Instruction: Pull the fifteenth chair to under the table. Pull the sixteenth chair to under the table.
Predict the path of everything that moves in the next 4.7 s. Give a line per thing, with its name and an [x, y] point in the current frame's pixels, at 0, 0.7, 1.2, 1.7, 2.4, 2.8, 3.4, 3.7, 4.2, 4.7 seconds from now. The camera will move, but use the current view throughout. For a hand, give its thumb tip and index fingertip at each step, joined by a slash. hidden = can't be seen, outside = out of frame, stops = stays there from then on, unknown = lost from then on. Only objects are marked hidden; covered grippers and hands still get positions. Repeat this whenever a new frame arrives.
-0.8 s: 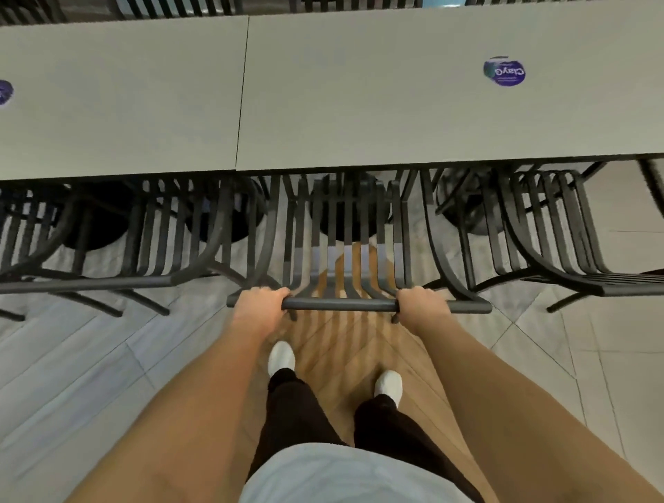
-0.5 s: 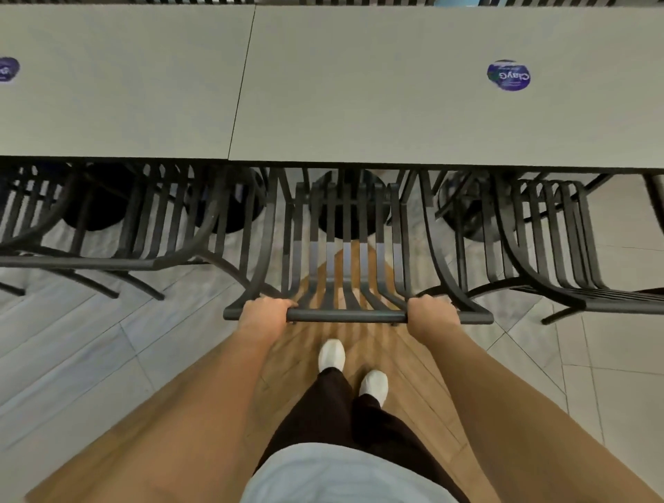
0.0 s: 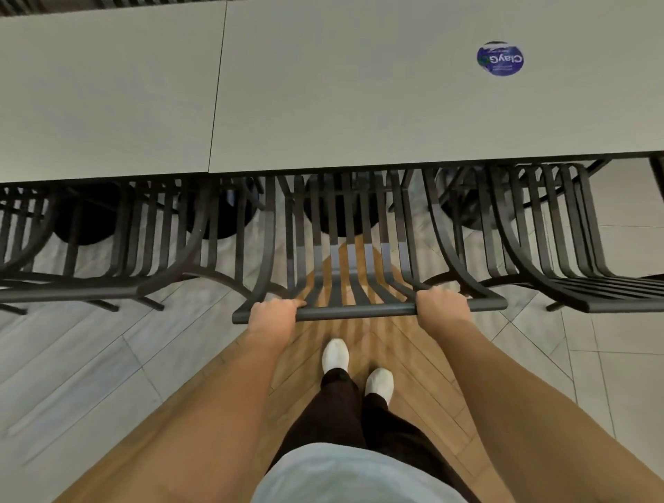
dark gray slatted metal armchair: [355, 255] [347, 248] [354, 240] stops
dark gray slatted metal armchair: [583, 241] [583, 241] [583, 241] [583, 241] [583, 241] [584, 246] [624, 254] [633, 241] [655, 229] outside
left hand: [281, 311]/[303, 295] [310, 311]/[299, 281] [391, 253]/[385, 245] [548, 258]/[533, 249] [654, 272]/[628, 265] outside/[626, 300] outside/[660, 300] [648, 301]/[645, 282] [642, 283]/[632, 264] outside
right hand: [425, 302]/[422, 302] [407, 297]/[411, 292] [476, 261]/[486, 269] [633, 280]/[634, 281] outside outside outside outside outside outside

